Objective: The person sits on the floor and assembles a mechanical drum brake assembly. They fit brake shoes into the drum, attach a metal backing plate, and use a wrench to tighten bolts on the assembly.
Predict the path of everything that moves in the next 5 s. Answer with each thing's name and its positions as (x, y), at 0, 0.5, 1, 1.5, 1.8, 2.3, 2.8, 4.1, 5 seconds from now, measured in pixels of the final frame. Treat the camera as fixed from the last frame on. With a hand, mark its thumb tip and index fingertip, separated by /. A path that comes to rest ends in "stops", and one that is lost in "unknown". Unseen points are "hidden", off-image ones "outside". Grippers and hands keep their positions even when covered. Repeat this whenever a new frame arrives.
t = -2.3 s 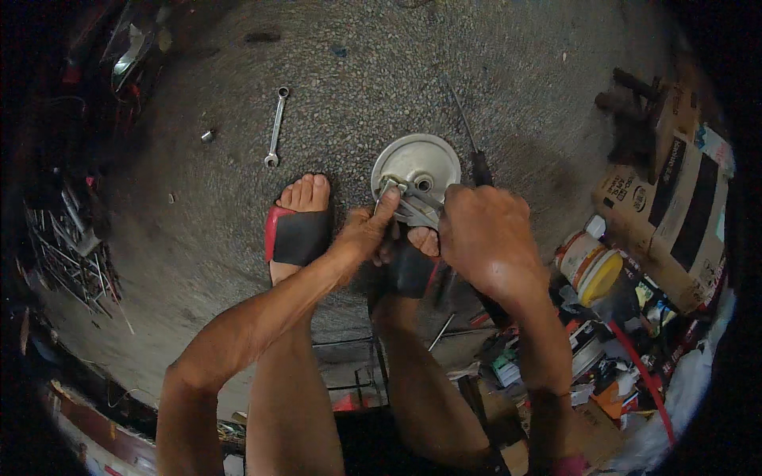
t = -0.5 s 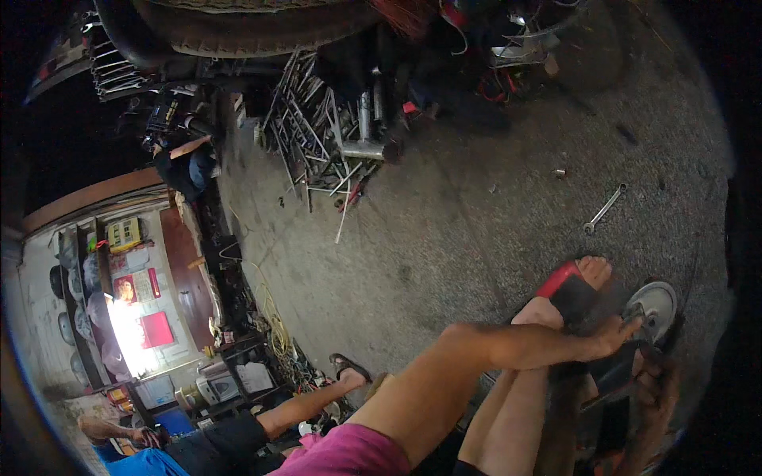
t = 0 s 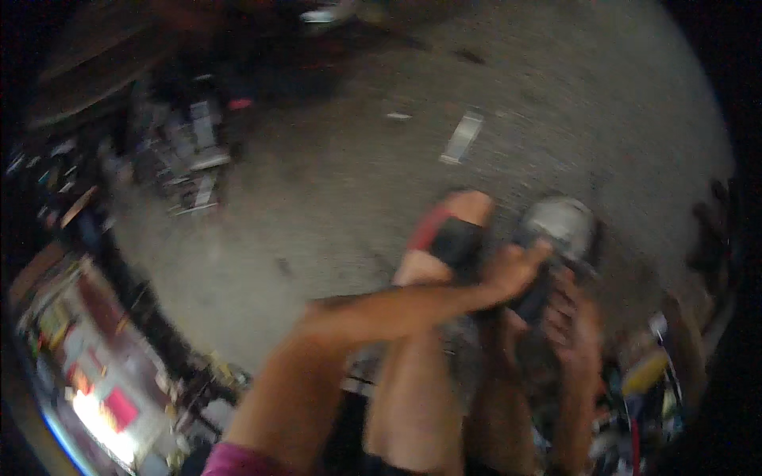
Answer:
silver combination wrench: (462, 138) (462, 138) (462, 138) (462, 138) (462, 138) (462, 126) (461, 123) (514, 208) (530, 219)
long L-shaped socket wrench: (560, 274) (537, 274) (525, 265) (524, 268) (524, 266) (522, 255) (519, 257) (526, 256) (526, 258)
left hand: (546, 241)/(526, 275) (535, 238)/(511, 268) (535, 230)/(511, 262) (523, 241)/(496, 221) (470, 149)/(447, 139) (453, 136)/(443, 124) (455, 137)/(440, 115) (506, 211)/(502, 209) (513, 221)/(513, 205)
right hand: (570, 284)/(560, 275) (530, 281)/(520, 288) (509, 275)/(515, 269) (511, 276)/(509, 272) (511, 275)/(505, 277) (510, 265)/(506, 266) stops

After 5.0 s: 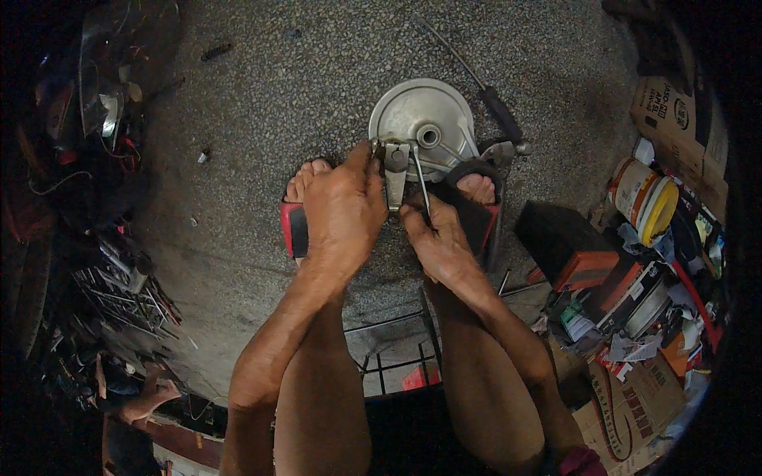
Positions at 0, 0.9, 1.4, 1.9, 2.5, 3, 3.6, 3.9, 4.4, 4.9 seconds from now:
long L-shaped socket wrench: (423, 187) (428, 187) (432, 190) (440, 188) (448, 182) (441, 170) (444, 166) (451, 181) (499, 183) (489, 161)
round silver drum brake plate with lever: (421, 129) (421, 129) (421, 128) (421, 127) (421, 128) (419, 128) (420, 130) (422, 134) (455, 128) (450, 126)
left hand: (367, 168)/(361, 149) (408, 187)/(374, 161) (401, 179)/(367, 136) (408, 179)/(379, 158) (409, 179)/(380, 161) (407, 176)/(378, 167) (401, 170)/(376, 167) (403, 174)/(377, 171) (427, 179)/(409, 157) (432, 169)/(413, 155)
right hand: (404, 209)/(406, 204) (428, 222)/(431, 204) (435, 216)/(432, 200) (450, 221)/(447, 204) (466, 203)/(464, 193) (459, 199)/(454, 168) (461, 187)/(463, 165) (466, 197)/(468, 184) (502, 204)/(492, 196) (503, 171)/(493, 176)

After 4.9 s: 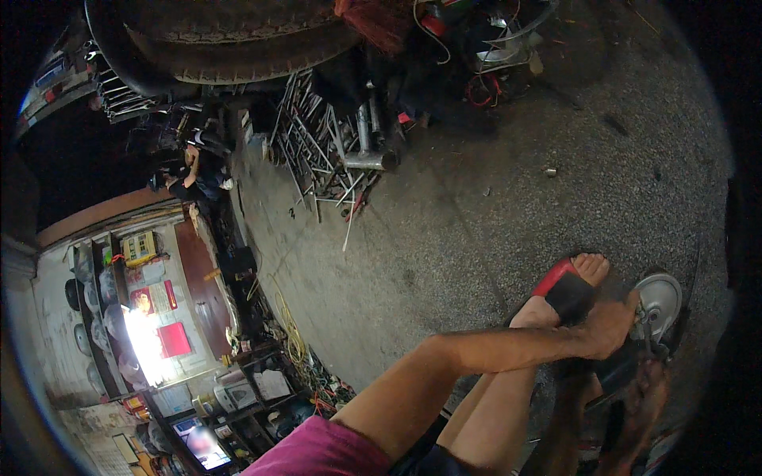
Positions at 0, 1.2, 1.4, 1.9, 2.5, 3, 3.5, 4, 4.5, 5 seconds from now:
long L-shaped socket wrench: (649, 345) (626, 332) (621, 330) (629, 336) hidden hidden (640, 352) (659, 333) (646, 340) (631, 348)
round silver drum brake plate with lever: (655, 306) (660, 305) (653, 287) (663, 299) stops
left hand: (624, 319)/(624, 300) (625, 334)/(624, 318) (629, 296)/(618, 276) (622, 298)/(626, 284) (626, 325)/(638, 303) (635, 317)/(642, 298) (637, 318)/(644, 296) (635, 320)/(646, 290) (637, 326)/(645, 305) (627, 307)/(626, 289)
right hand: (649, 358)/(641, 356) (611, 363)/(618, 356) (606, 345)/(608, 348) (617, 357)/(611, 362) (672, 355)/(668, 345) (676, 349)/(681, 332) (633, 371)/(647, 352) (665, 356)/(673, 344) (637, 375)/(650, 358) (613, 374)/(633, 353)

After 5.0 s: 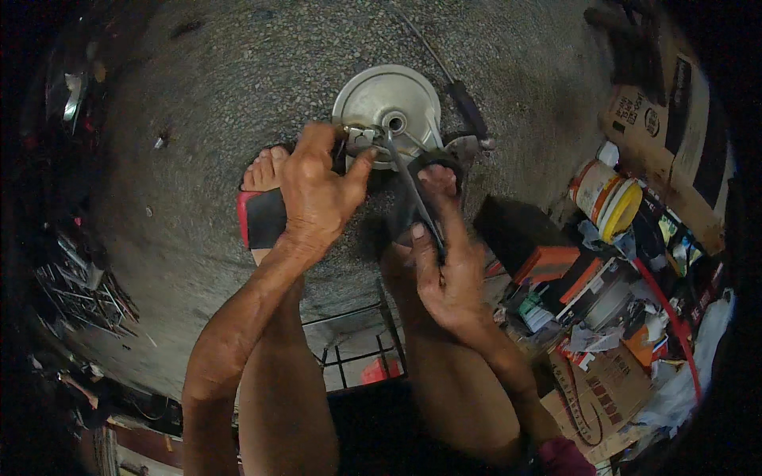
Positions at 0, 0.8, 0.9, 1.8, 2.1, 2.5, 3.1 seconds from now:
long L-shaped socket wrench: (411, 188) (430, 149) (432, 145) (427, 144) (422, 141) (386, 172) (394, 174)
right hand: (417, 233)/(420, 190) (445, 163)/(440, 149) (452, 161)/(444, 146) (447, 158)/(439, 141) (439, 147)/(426, 130) (382, 248)/(398, 183) (403, 245)/(390, 191)

